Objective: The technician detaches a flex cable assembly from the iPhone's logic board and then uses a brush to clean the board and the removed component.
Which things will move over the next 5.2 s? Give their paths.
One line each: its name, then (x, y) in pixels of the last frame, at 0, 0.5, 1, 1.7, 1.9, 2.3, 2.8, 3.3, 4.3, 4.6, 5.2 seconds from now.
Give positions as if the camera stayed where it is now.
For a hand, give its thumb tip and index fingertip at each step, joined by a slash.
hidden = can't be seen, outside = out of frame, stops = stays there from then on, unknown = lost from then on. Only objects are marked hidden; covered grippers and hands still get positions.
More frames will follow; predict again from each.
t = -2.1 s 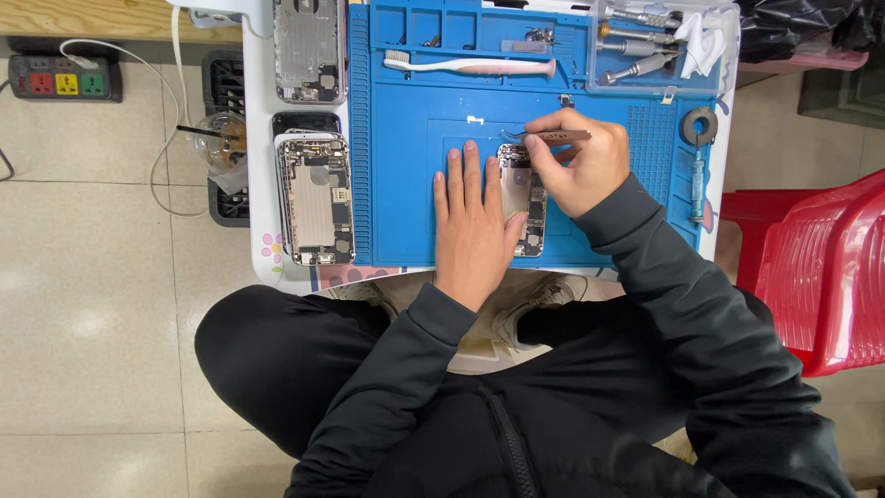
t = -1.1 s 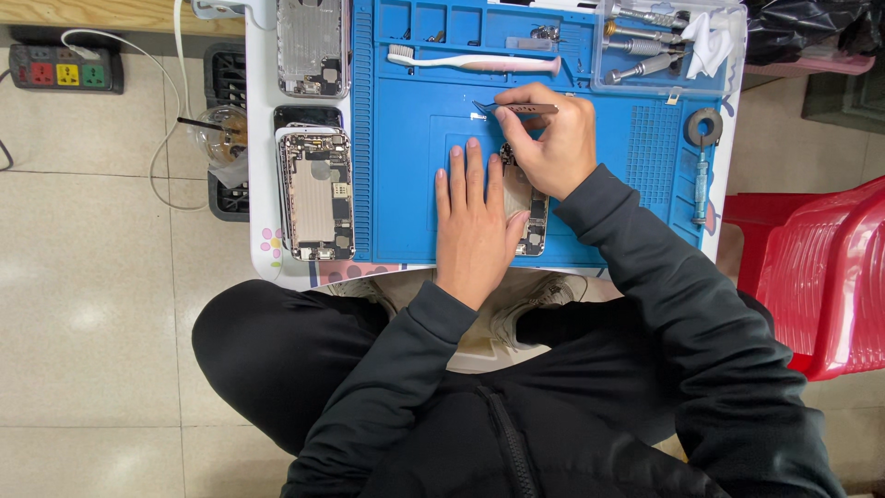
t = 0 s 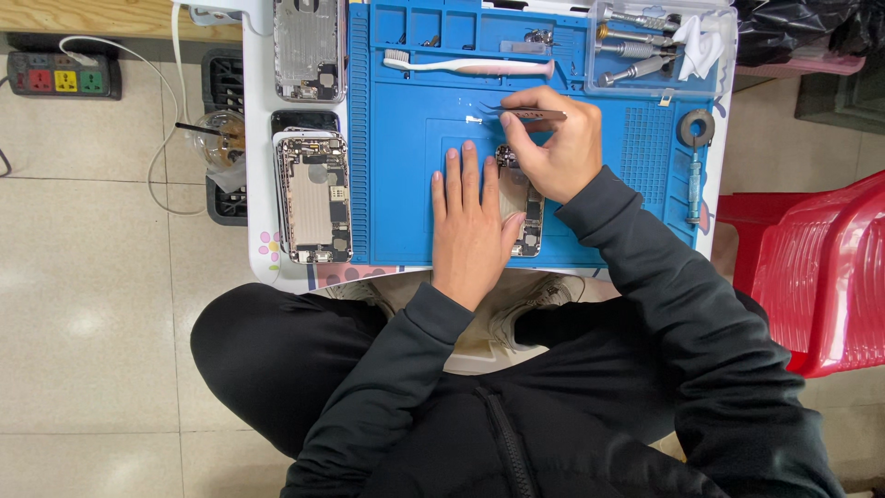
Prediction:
curved metal tweezers: (527, 113) (633, 137) (612, 168) (611, 179) (611, 179) (611, 179) (611, 179) (611, 179) hidden hidden hidden
blue precision screwdriver: (694, 185) (694, 185) (694, 185) (694, 185) (694, 185) (692, 187) (690, 155) (616, 118) (550, 131) (545, 134) (543, 135)
left hand: (523, 213)/(491, 157) (522, 213)/(492, 158) (529, 224)/(518, 166) stops
right hand: (506, 112)/(503, 103) (609, 165)/(610, 136) (612, 187)/(604, 173) (659, 148)/(667, 148) (701, 144)/(710, 156) (678, 171)/(702, 172) (677, 153)/(681, 149) (598, 121)/(607, 111) (543, 118)/(543, 124) (537, 123)/(538, 128) (534, 123)/(538, 127)

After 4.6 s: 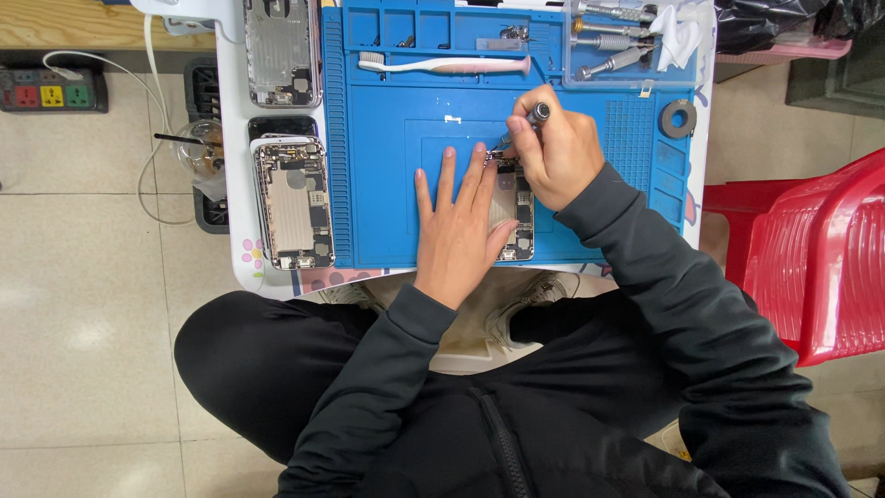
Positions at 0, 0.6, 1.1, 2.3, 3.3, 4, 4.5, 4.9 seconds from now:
blue precision screwdriver: (517, 131) (515, 132) (515, 129) (495, 134) (498, 129) stops
left hand: (518, 221)/(492, 161) (516, 221)/(492, 161) (517, 221)/(491, 160) (516, 221)/(492, 161) (515, 273)/(503, 179) (511, 260)/(513, 196) (517, 257)/(505, 188) (527, 234)/(497, 171)
right hand: (512, 120)/(514, 125) (509, 120)/(514, 125) (502, 119)/(516, 117) (495, 117)/(491, 111) (486, 123)/(495, 112) (506, 123)/(491, 110) (495, 117)/(498, 113) (487, 118)/(500, 114)

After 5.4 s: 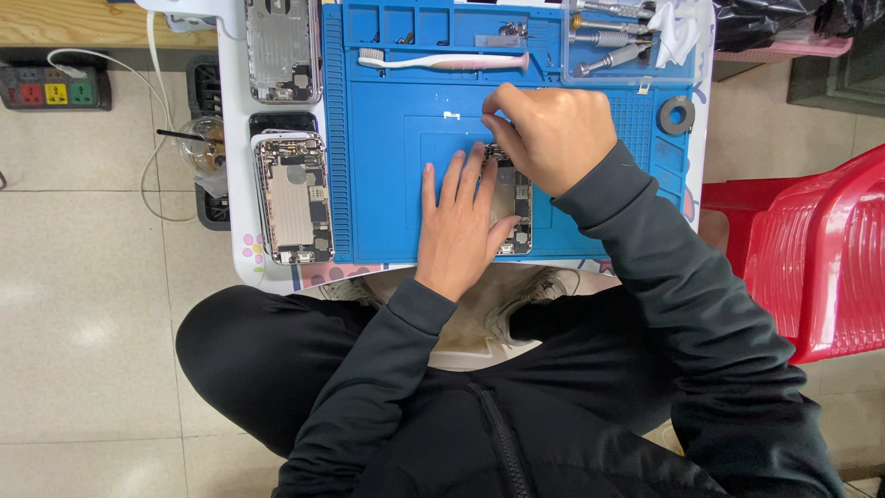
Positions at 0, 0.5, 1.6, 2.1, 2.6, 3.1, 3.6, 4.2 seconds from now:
right hand: (487, 113)/(497, 111) (498, 118)/(491, 106) (479, 120)/(502, 111) (490, 120)/(499, 112) (484, 123)/(505, 115) (483, 126)/(502, 114) (483, 133)/(503, 110) (492, 123)/(504, 116)

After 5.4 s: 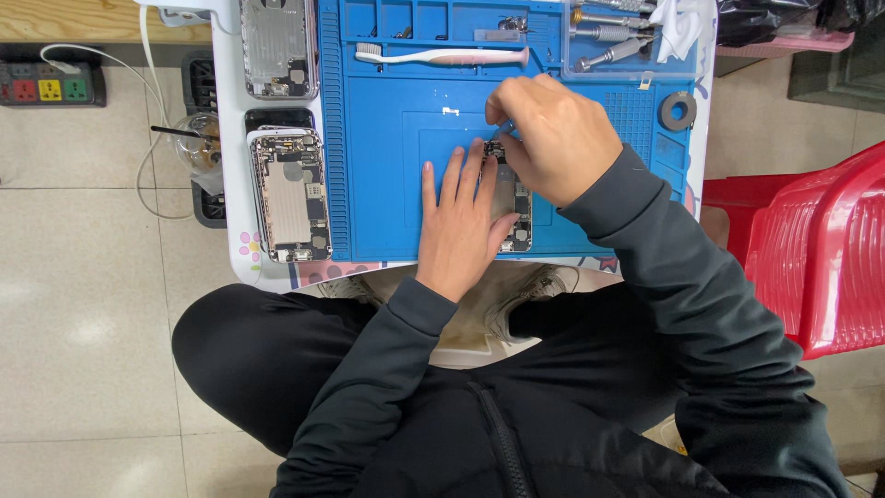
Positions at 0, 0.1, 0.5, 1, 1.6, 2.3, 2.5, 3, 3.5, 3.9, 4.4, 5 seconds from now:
blue precision screwdriver: (506, 126) (508, 128) (509, 127) (507, 126) (508, 125) (538, 110) (538, 107) (537, 109) (539, 112) (590, 93) (701, 108) (676, 155)
left hand: (517, 213)/(492, 157) (517, 213)/(491, 158) (517, 212)/(491, 159) (516, 213)/(492, 158) (516, 212)/(490, 158) (518, 214)/(494, 156) (520, 207)/(494, 154) (503, 178)/(468, 139) (510, 168)/(476, 124) (509, 170)/(477, 125) (510, 181)/(474, 135) (511, 212)/(494, 159)
right hand: (514, 126)/(497, 120) (493, 131)/(507, 112) (490, 123)/(508, 109) (508, 121)/(496, 115) (495, 119)/(502, 107) (521, 105)/(536, 92) (523, 100)/(538, 92) (521, 101)/(535, 102) (520, 103)/(535, 109) (579, 83)/(584, 85) (700, 121)/(708, 111) (666, 152)/(682, 154)

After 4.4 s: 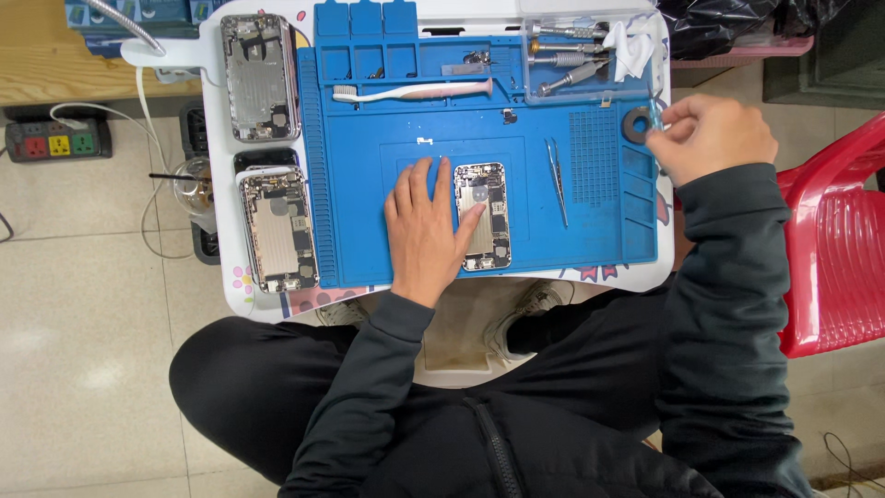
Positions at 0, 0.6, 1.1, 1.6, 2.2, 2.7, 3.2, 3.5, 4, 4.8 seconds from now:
curved metal tweezers: (557, 183) (557, 183) (557, 183) (547, 165) (498, 170) (496, 171) (496, 169) (489, 143) (463, 119) (450, 120)
blue precision screwdriver: (655, 122) (640, 166) hidden hidden (624, 168) stops
small metal phone component: hidden hidden hidden hidden (462, 172) (462, 172) (461, 171) (447, 138) (422, 112) (409, 118)
left hand: (481, 202)/(444, 162) (487, 230)/(465, 182) stops
right hand: (658, 133)/(665, 123) (633, 163)/(648, 164) (587, 133)/(609, 145) (543, 165)/(552, 163) (501, 170)/(503, 167) (499, 171)/(500, 167) (500, 167)/(501, 165) (488, 145)/(487, 138) (458, 121)/(460, 116) (445, 119)/(446, 114)

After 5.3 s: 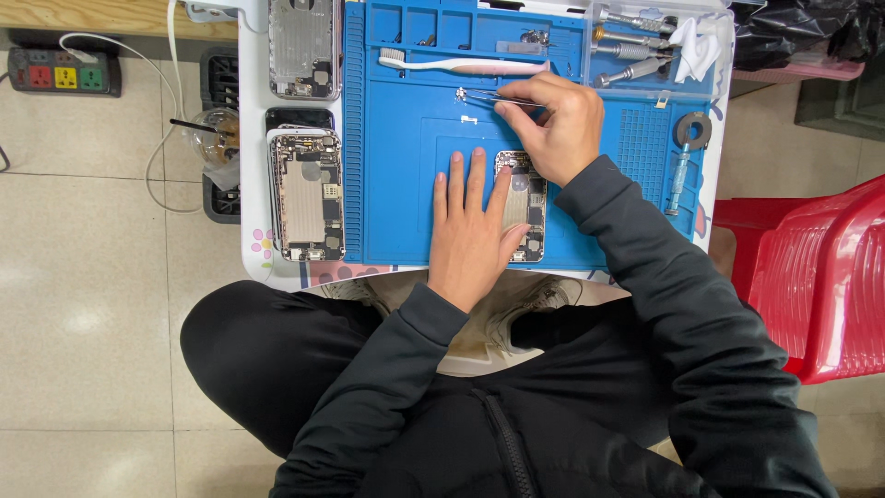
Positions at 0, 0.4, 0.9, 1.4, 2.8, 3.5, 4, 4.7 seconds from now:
curved metal tweezers: (507, 101) (507, 98) (518, 97) (517, 98) (530, 97) (539, 88) (534, 90) (515, 110)
right hand: (498, 99)/(500, 96) (499, 98)/(500, 93) (509, 98)/(511, 90) (509, 99)/(510, 92) (515, 96)/(517, 82) (531, 87)/(526, 71) (514, 91)/(522, 93) (495, 107)/(495, 102)

